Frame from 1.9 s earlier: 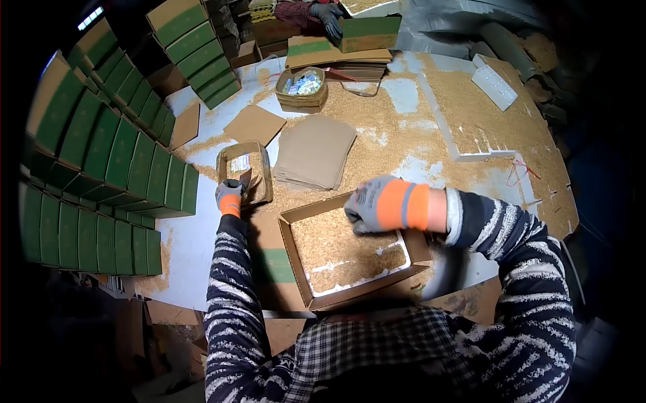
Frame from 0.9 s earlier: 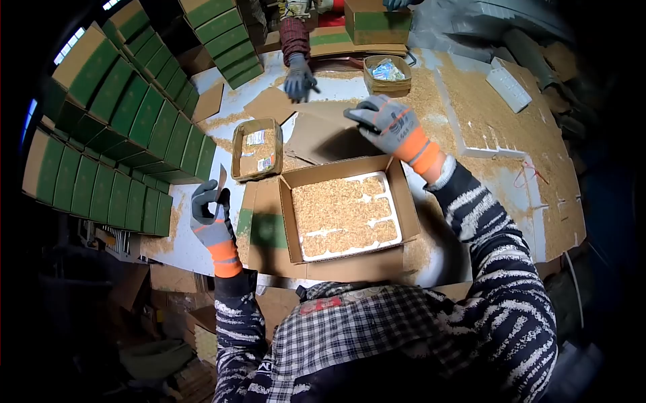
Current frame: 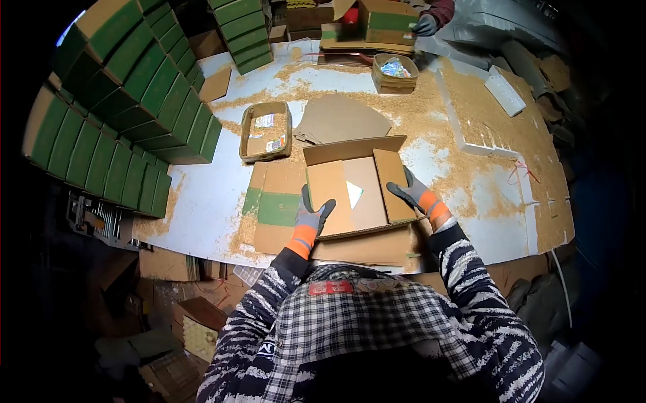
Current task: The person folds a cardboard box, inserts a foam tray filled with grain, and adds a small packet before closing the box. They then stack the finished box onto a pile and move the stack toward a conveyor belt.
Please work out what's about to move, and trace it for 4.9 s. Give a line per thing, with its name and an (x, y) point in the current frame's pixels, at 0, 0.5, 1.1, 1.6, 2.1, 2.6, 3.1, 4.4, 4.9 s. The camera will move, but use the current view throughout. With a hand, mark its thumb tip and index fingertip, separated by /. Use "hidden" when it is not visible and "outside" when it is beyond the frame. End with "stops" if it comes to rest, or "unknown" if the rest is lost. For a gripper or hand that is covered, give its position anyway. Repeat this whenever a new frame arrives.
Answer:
green and brown cardboard box: (358, 189) (220, 181) (198, 188) stops
green and brown cardboard box: (281, 210) (281, 210) (321, 214) (367, 167) (353, 176) (372, 178) (358, 173) (360, 217) (352, 184)
foam tray filled with grain: hidden hidden hidden hidden hidden hidden hidden (395, 151) (347, 191)
brown cardboard sheet: (361, 191) (215, 175) (187, 188) stops
small colorful packet: (353, 193) (203, 194) (179, 202) stops
left hand: (334, 202)/(312, 184) (178, 251)/(179, 240) (272, 244)/(266, 223) (325, 170)/(325, 151) (310, 115)/(308, 107) (297, 144)/(301, 130) (339, 229)/(349, 204) (308, 170)/(308, 153) (300, 187)/(296, 155)
right hand: (388, 184)/(396, 166) (248, 173)/(264, 150) (346, 271)/(336, 235) (405, 168)/(405, 135) (393, 191)/(385, 189) (381, 202)/(366, 171) (381, 227)/(367, 228) (446, 141)/(446, 105) (392, 194)/(393, 189)

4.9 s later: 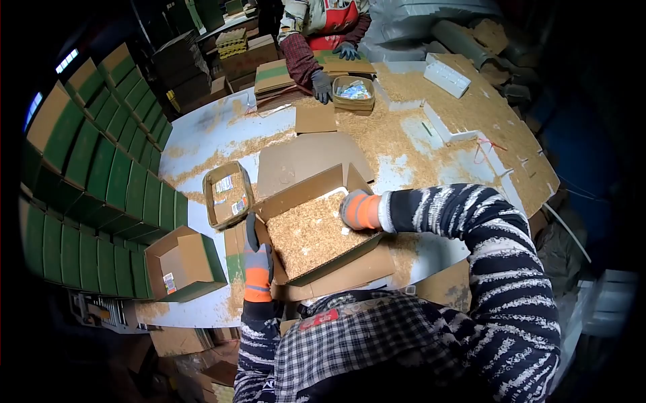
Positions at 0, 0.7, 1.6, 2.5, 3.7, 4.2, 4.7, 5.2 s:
green and brown cardboard box: (315, 226) (321, 231) (321, 231) (180, 243) (168, 262) stops
green and brown cardboard box: (343, 274) (343, 274) (343, 274) (343, 274) (319, 214) (325, 218) (325, 187) (331, 219)
brown cardboard sheet: (318, 161) (331, 164) (315, 234) (174, 244) (160, 264) stops
small colorful packet: (239, 206) (236, 203) (293, 244) (156, 255) (154, 273) stops
left hand: (266, 246)/(253, 217) (246, 204)/(241, 203) (285, 245)/(286, 225) (166, 305)/(152, 299) (280, 223)/(272, 201) (292, 214)/(298, 197) (225, 229)/(221, 219) (333, 270)/(334, 260)
right hand: (355, 223)/(355, 219) (368, 169)/(356, 160) (356, 192)/(339, 175) (196, 237)/(203, 203) (344, 215)/(334, 184) (323, 238)/(307, 220) (338, 197)/(328, 165) (418, 165)/(413, 167)

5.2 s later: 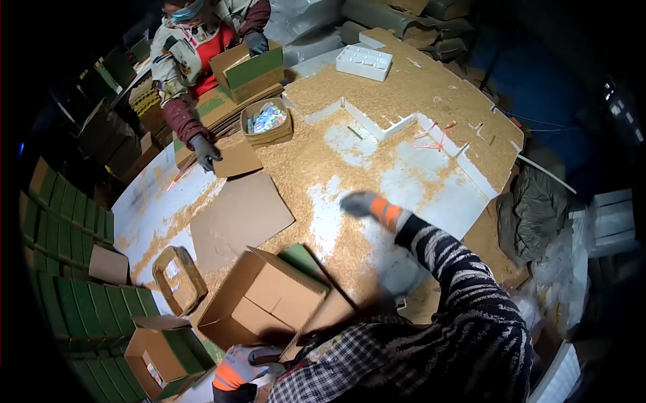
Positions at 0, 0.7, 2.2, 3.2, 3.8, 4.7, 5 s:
green and brown cardboard box: (264, 304) (259, 296) (268, 307) (268, 307) (263, 304) (138, 363) (147, 371)
foam tray filled with grain: hidden (365, 120) (212, 334) hidden hidden hidden hidden
brown cardboard sheet: hidden hidden (123, 331) (264, 309) (265, 309) (140, 374) (139, 379)
small colorful packet: hidden (172, 251) (159, 280) (164, 276) (273, 305) (141, 377) (145, 383)
left hand: (278, 367)/(277, 354) (208, 316)/(192, 303) (131, 339)/(131, 332) (266, 351)/(267, 349) (249, 335)/(242, 325) (172, 391)/(163, 387) (170, 394)/(162, 393)
right hand: (347, 197)/(343, 199) (390, 129)/(399, 129) (161, 280)/(158, 276) (191, 268)/(170, 268) (281, 293)/(278, 257) (142, 370)/(134, 337) (164, 377)/(154, 350)

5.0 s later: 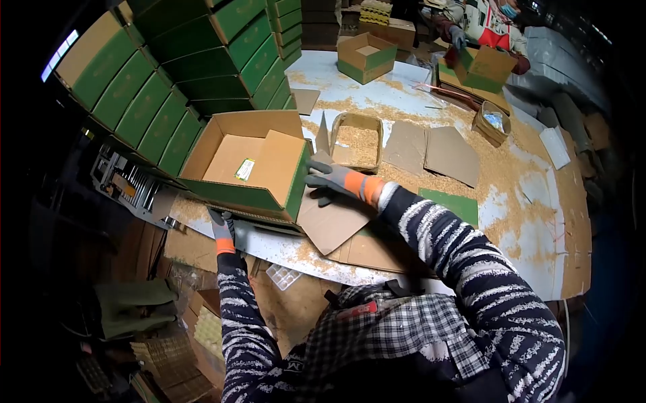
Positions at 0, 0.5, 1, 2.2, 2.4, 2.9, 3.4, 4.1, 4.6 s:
green and brown cardboard box: (247, 166) (262, 164) stops
green and brown cardboard box: (404, 232) (404, 232) (426, 233) (460, 217) (458, 220) (473, 210) (479, 221) (456, 216) (453, 248)
foam tray filled with grain: hidden hidden hidden hidden hidden (569, 278) (569, 278) (554, 210) (465, 207)
brown cardboard sheet: (331, 220) (417, 162) (445, 151) hidden hidden hidden hidden hidden hidden
left hand: (224, 208)/(211, 199) (374, 255)/(364, 234) (418, 210)/(413, 187) (440, 217)/(448, 207) (432, 192)/(434, 182) (468, 251)/(474, 233) (477, 198)/(479, 181) (443, 190)/(440, 176) (441, 198)/(428, 176)
right hand: (306, 184)/(311, 157) (436, 177)/(442, 160) (454, 287)/(451, 258) (498, 255)/(486, 230) (482, 248)/(471, 220) (479, 266)/(467, 254) (567, 293)/(559, 297) (571, 248)/(573, 240) (505, 220)/(517, 190)

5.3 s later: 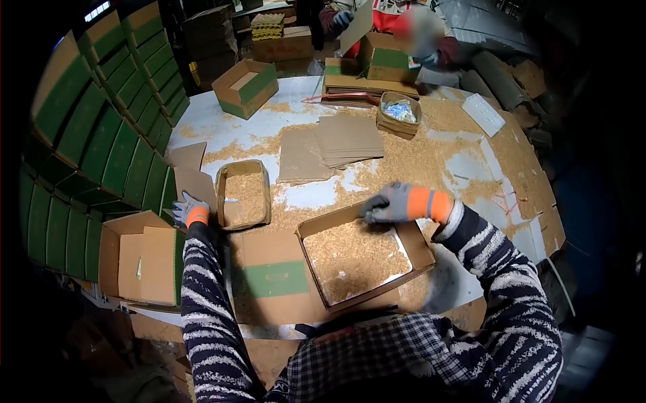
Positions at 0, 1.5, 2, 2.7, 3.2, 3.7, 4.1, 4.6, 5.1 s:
brown cardboard sheet: (196, 189) (243, 220) (248, 236) (267, 232) (268, 241) (273, 237) (255, 242) (254, 257) (267, 246)
bunch of colorful packets: (400, 111) (400, 111) (396, 111) (398, 113) (408, 108) (387, 85) (314, 185) stops
shallow taped cardboard basket: (243, 194) (299, 185) (315, 182) stops
left hand: (200, 202)/(182, 193) (242, 275)/(235, 261) (262, 282)/(251, 275) (267, 285)/(263, 267) (268, 286)/(261, 274) (268, 284)/(263, 269) (248, 297)/(243, 282) (244, 308)/(237, 298) (248, 315)/(243, 297)
right hand: (373, 219)/(371, 210) (328, 190)/(328, 191) (406, 112)/(405, 103) (400, 119)/(406, 114) (418, 104)/(420, 101) (401, 92)/(396, 90) (319, 167)/(317, 153) (325, 170)/(319, 166) (329, 165)/(326, 164)

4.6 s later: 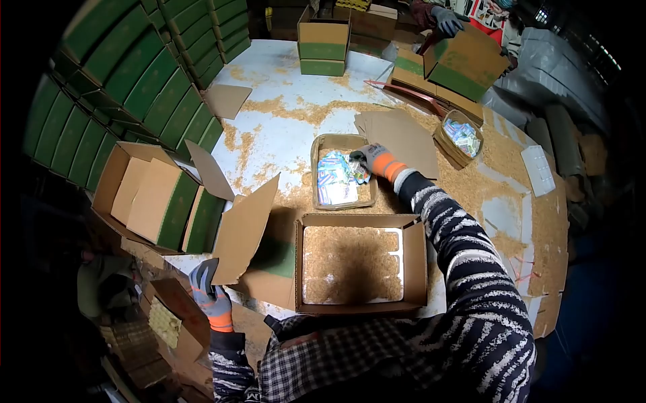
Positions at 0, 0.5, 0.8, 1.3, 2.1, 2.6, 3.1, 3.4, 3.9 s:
green and brown cardboard box: (360, 263) (360, 263) (360, 263) (360, 263) (185, 244) (116, 187) stops
green and brown cardboard box: (273, 258) (273, 258) (273, 258) (273, 258) (273, 258) (273, 258) (304, 305) (326, 283) (342, 285)
brown cardboard sheet: (245, 230) (256, 233) (386, 274) (360, 292) (153, 266) (95, 190) (87, 211) hidden hidden
small colorful packet: hidden (361, 170) (433, 130) (370, 298) (209, 260) (113, 192) hidden hidden hidden
left hand: (216, 275)/(214, 264) (213, 289)/(212, 273) (314, 299)/(329, 285) (313, 301)/(326, 280) (99, 258)/(87, 245) (117, 220)/(117, 215) (266, 335)/(276, 309) (294, 280)/(291, 244) (308, 284)/(323, 274)
right hand: (360, 162)/(355, 156) (364, 160)/(362, 156) (442, 143)/(445, 128) (406, 294)/(394, 282) (253, 281)/(264, 228) (154, 225)/(177, 184) (332, 341)/(322, 320) (351, 317)/(358, 298) (331, 334)/(331, 313)

